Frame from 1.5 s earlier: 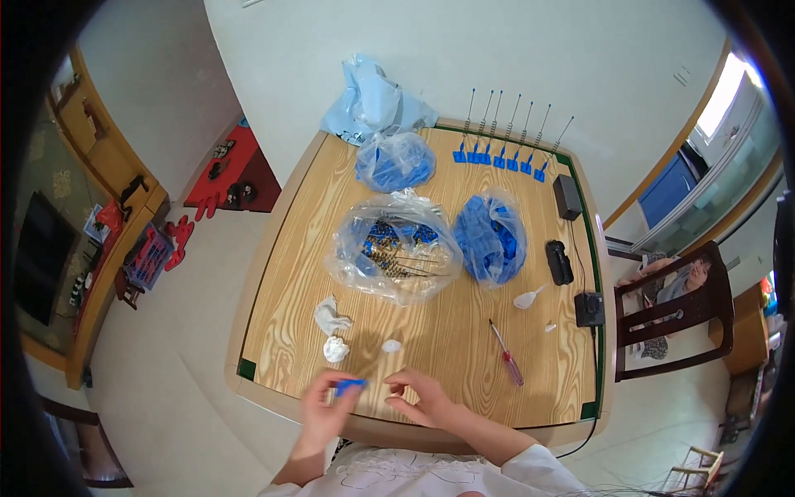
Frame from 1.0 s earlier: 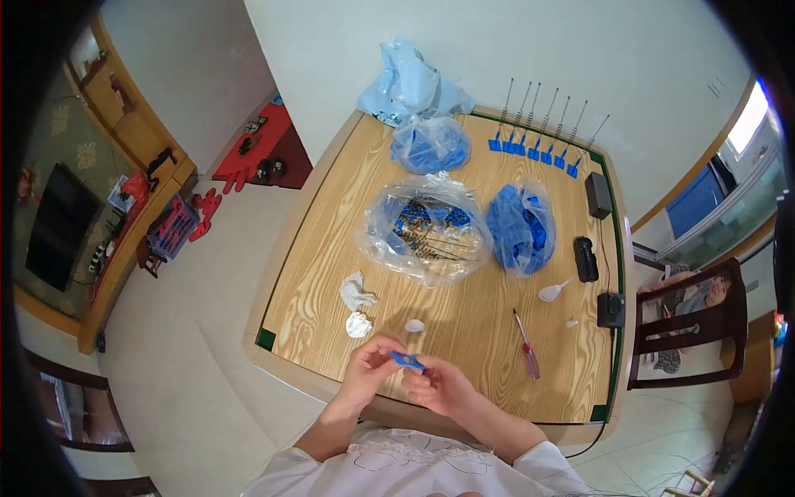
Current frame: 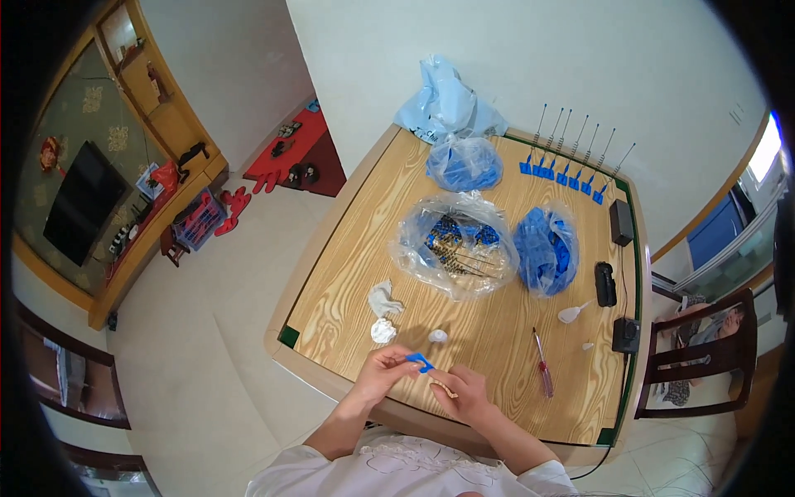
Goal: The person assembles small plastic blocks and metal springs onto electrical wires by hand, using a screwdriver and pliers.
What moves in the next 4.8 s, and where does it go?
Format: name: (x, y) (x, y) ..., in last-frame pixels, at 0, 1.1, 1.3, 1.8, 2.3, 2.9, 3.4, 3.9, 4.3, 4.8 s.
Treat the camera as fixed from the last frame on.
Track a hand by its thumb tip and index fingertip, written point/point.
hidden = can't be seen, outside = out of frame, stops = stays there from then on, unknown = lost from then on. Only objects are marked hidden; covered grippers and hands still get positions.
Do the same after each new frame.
blue square plastic plate with hole: (420, 362) (317, 314) stops
crumpled white tissue ball: (384, 331) (384, 331) (389, 330) (416, 377) (411, 378) (392, 349) stops
left hand: (414, 363)/(416, 356) (391, 360)/(385, 360) (380, 345)/(374, 338) (406, 381)/(408, 371) (408, 384)/(409, 370) (421, 431)/(420, 419) outside/(471, 492) outside outside (385, 476)/(433, 480)
right hand: (434, 386)/(434, 375) (426, 383)/(433, 381) (427, 384)/(432, 382) (419, 387)/(415, 362) (422, 381)/(426, 374) (465, 363)/(465, 376) (543, 271)/(560, 251) (499, 317)/(506, 305) (496, 324)/(501, 313) (505, 327)/(508, 320)

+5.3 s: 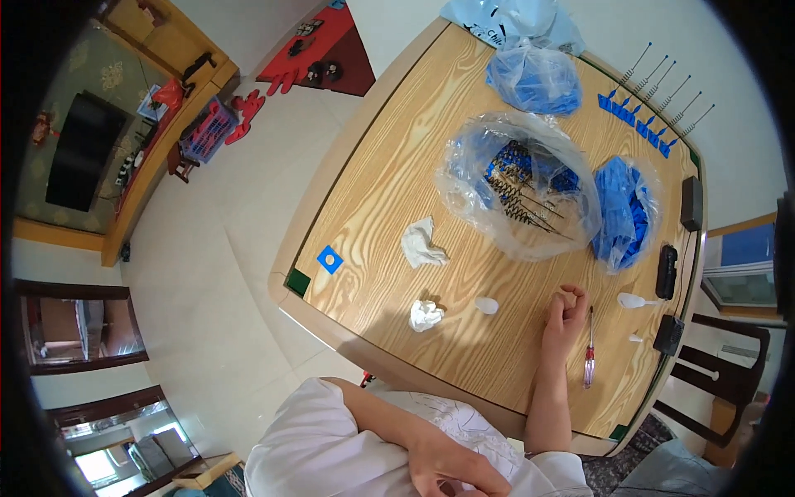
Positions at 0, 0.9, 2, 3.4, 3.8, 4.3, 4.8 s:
small white glue bottle: (487, 304) (487, 304) (487, 304) (487, 304) (497, 298) (566, 276) (581, 259)
left hand: outside outside/(471, 496) (432, 496)/(493, 496) (401, 480)/(469, 483) (469, 385)/(462, 377) (472, 352)/(466, 350) (474, 352)/(469, 350)
right hand: (558, 295)/(563, 289) (558, 297)/(564, 290) (554, 299)/(561, 289) (519, 308)/(529, 289) (492, 305)/(505, 287) (559, 285)/(574, 267) (574, 271)/(589, 251)

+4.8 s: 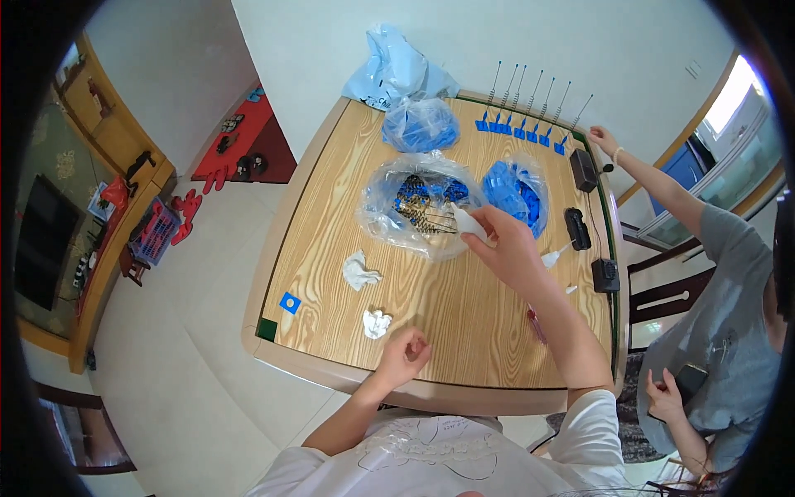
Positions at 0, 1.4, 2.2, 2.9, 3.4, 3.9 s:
small white glue bottle: (468, 224) (423, 268) (551, 279) (552, 298) stops
left hand: (429, 346)/(423, 345) (362, 294)/(358, 284) (363, 330)/(359, 323) (457, 335)/(456, 325) (557, 310)/(560, 289) (557, 307)/(558, 294)
right hand: (469, 237)/(476, 220) (423, 279)/(428, 267) (548, 284)/(558, 286) (574, 295)/(580, 290) (578, 294)/(581, 286) (566, 298)/(571, 294)

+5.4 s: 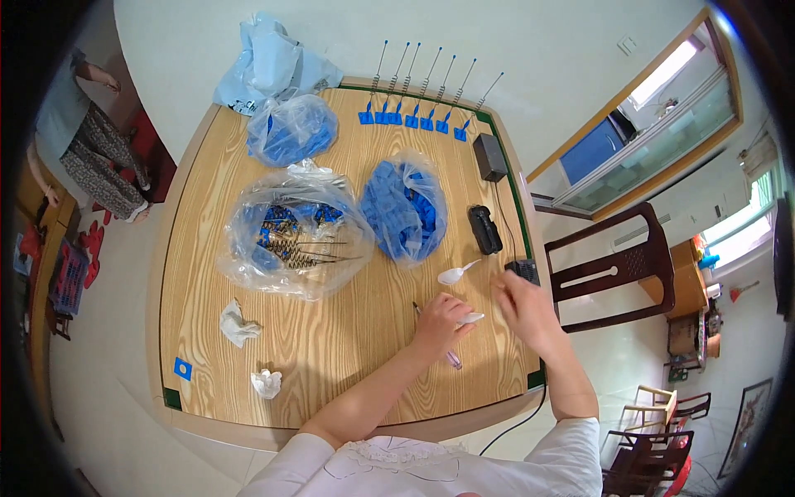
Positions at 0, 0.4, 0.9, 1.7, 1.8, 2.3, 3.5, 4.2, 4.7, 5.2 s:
blue square plastic plate with hole: (183, 368) (183, 368) (183, 368) (183, 368) (183, 368) (183, 368) (186, 363) (210, 354) (257, 349) (291, 364)
small white glue bottle: (465, 321) (464, 319) (465, 323) (489, 289) stops
tiny white bottle cap: (478, 316) (480, 317) (482, 320) (506, 284) stops
left hand: (472, 327)/(472, 313) (471, 328)/(470, 314) (468, 333)/(470, 315) (466, 319)/(464, 306) (466, 317)/(463, 308) (400, 358)/(392, 360) (199, 369)/(180, 360) (210, 351)/(212, 352) (241, 334)/(254, 339) (274, 344)/(288, 354)
right hand: (498, 297)/(497, 280) (480, 323)/(486, 317) (479, 327)/(487, 321) (501, 288)/(509, 282) (501, 289)/(509, 279) (429, 335)/(433, 334) (365, 331)/(371, 334) stops

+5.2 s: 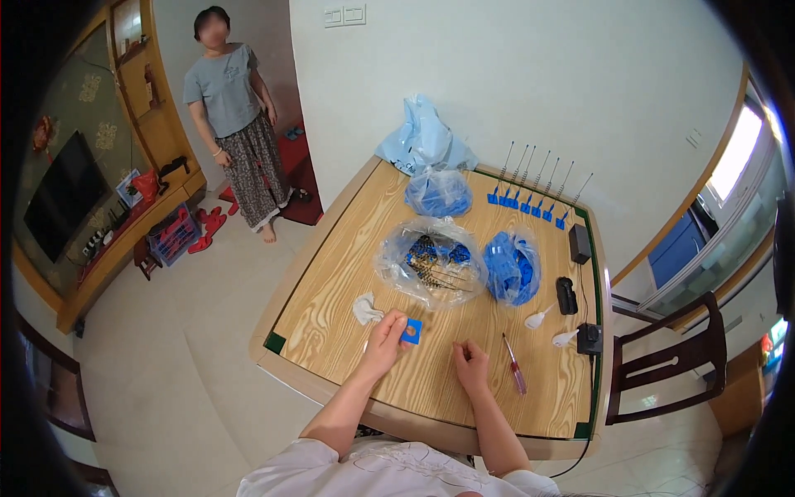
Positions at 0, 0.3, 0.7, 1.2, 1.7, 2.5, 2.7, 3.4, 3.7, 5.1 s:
blue square plastic plate with hole: (411, 331) (409, 333) (409, 333) (411, 338) (420, 347) (423, 349) (421, 349) (430, 356) (437, 359) (432, 348)
left hand: (402, 317)/(408, 328) (402, 317)/(406, 331) (405, 314)/(406, 336) (413, 317)/(409, 343) (422, 326)/(418, 348) (427, 329)/(419, 354) (426, 331)/(417, 356) (433, 333)/(427, 358) (437, 339)/(430, 360) (432, 331)/(430, 354)
right hand: (456, 344)/(461, 351) (457, 345)/(461, 351) (456, 344)/(461, 350) (456, 345)/(461, 352) (456, 345)/(459, 351) (458, 345)/(462, 351) (454, 346)/(458, 351) (455, 346)/(458, 351) (454, 346)/(458, 351) (445, 356)/(456, 339)

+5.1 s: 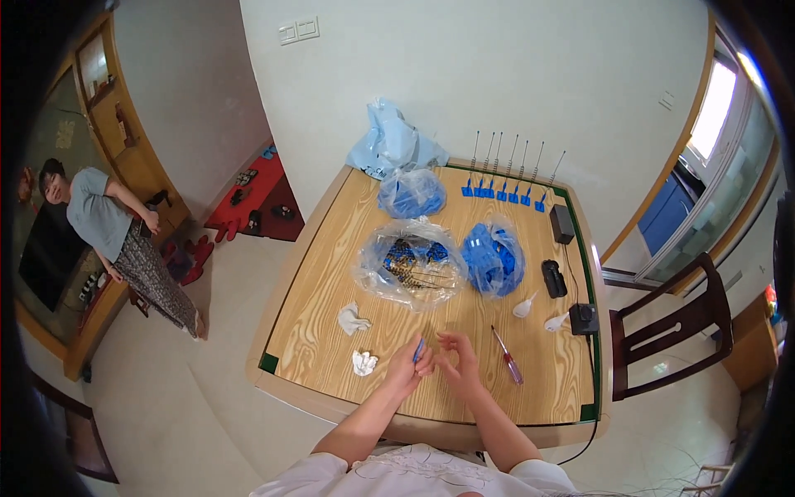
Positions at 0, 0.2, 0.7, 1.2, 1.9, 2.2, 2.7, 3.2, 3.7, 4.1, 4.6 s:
left hand: (417, 333)/(418, 357) (414, 332)/(417, 355) (410, 333)/(416, 354) (408, 334)/(419, 347) (410, 334)/(419, 349) (407, 330)/(413, 348) (408, 334)/(409, 351) (410, 334)/(408, 350) (414, 340)/(418, 338) (414, 343)/(414, 327) (410, 343)/(408, 324)
right hand: (433, 356)/(442, 339) (416, 364)/(427, 337) (410, 365)/(420, 341) (416, 362)/(420, 343) (424, 348)/(420, 341) (431, 345)/(431, 343) (423, 349)/(423, 350) (420, 354)/(419, 351) (431, 349)/(433, 342) (429, 349)/(433, 345) (425, 348)/(428, 340)

